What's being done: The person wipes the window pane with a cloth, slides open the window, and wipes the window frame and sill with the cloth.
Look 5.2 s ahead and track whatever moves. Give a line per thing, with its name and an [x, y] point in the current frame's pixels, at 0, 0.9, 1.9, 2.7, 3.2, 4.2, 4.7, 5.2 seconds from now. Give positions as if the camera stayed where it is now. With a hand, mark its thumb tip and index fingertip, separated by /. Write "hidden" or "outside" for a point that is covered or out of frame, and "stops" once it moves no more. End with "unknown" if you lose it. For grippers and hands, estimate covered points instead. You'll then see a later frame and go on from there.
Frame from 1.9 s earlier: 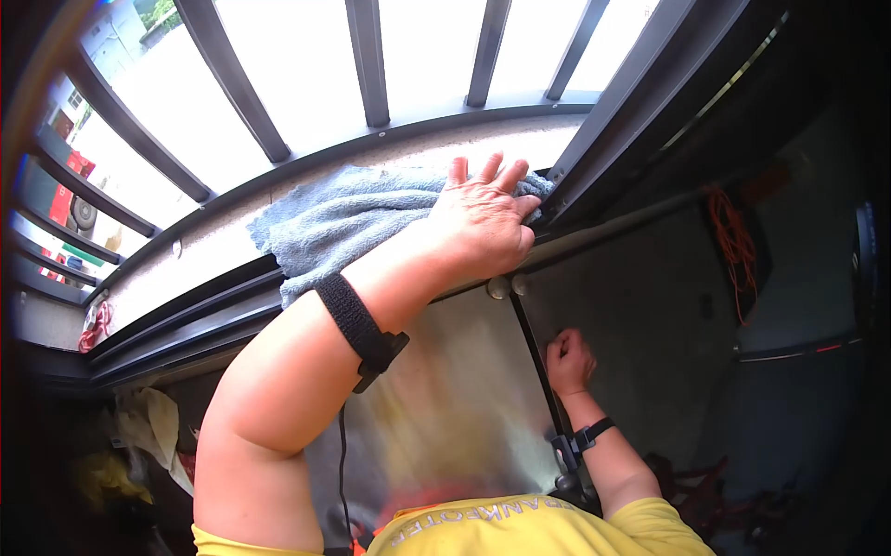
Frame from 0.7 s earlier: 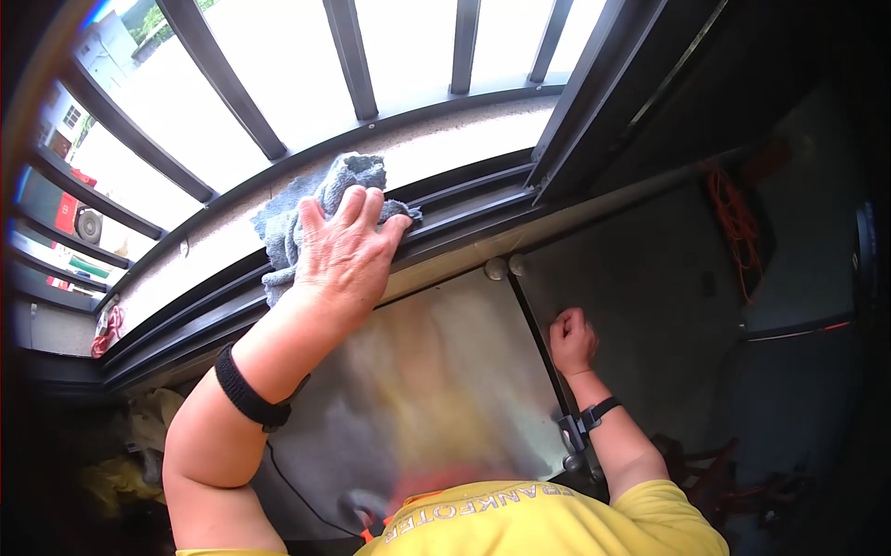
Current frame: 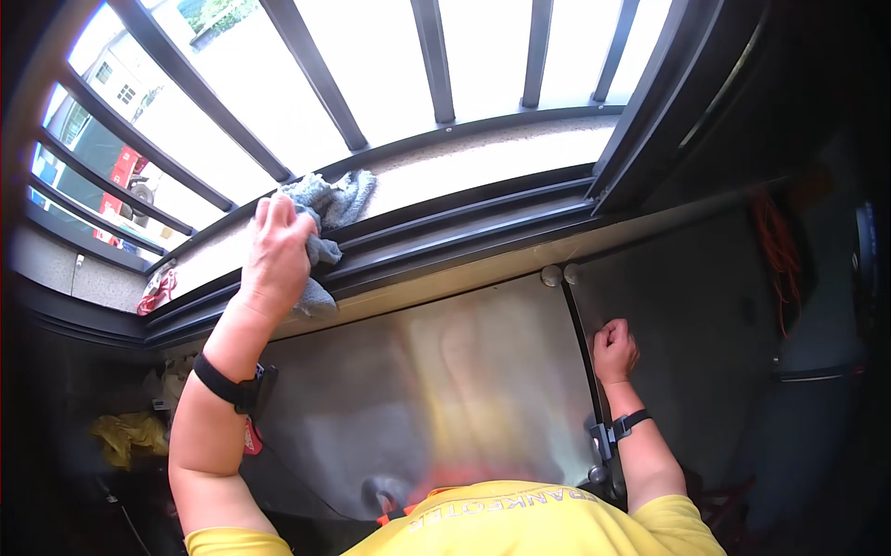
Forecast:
blue-gray cleaning cloth: [323, 220] [272, 252] [261, 251] [271, 256] [279, 251] [269, 251] [274, 244] [247, 224]
left hand: [299, 242]/[306, 236] [193, 235]/[213, 226] [300, 266]/[300, 272] [330, 291]/[319, 270] [362, 295]/[340, 261] [322, 253]/[321, 258] [271, 215]/[291, 206] [218, 168]/[222, 173]

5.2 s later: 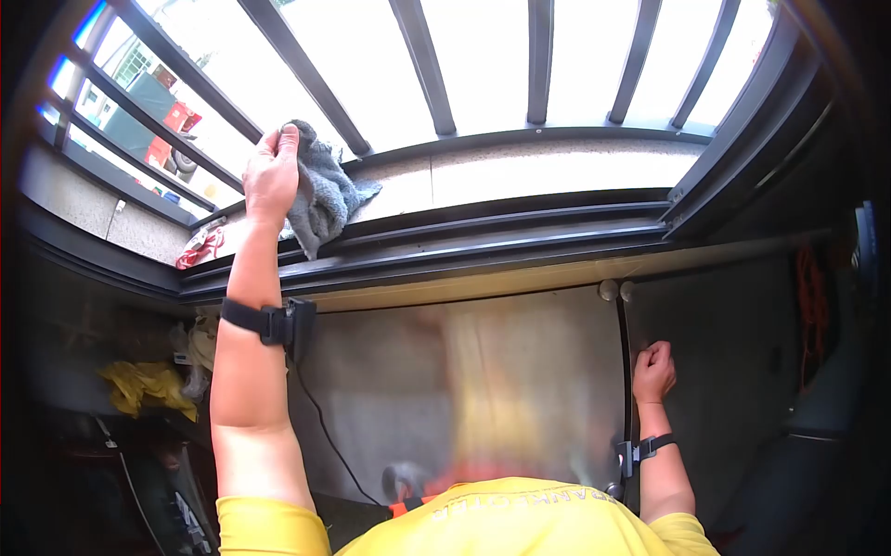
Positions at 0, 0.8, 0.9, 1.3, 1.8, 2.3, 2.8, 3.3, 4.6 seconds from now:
blue-gray cleaning cloth: [319, 192] [363, 213] [362, 210] [342, 218] [318, 212] [293, 199] [305, 222] [316, 223] [332, 211]
left hand: [296, 130]/[296, 136] [428, 263]/[411, 253] [426, 256]/[407, 259] [369, 267]/[339, 270] [288, 186]/[309, 204] [266, 157]/[267, 172] [334, 227]/[335, 235] [360, 225]/[365, 220] [355, 252]/[334, 247]
right hand: [651, 349]/[653, 350] [650, 350]/[652, 351] [650, 350]/[652, 350] [650, 350]/[651, 352] [650, 350]/[652, 352] [650, 350]/[652, 352] [650, 349]/[652, 351] [650, 349]/[652, 351] [443, 241]/[449, 237]

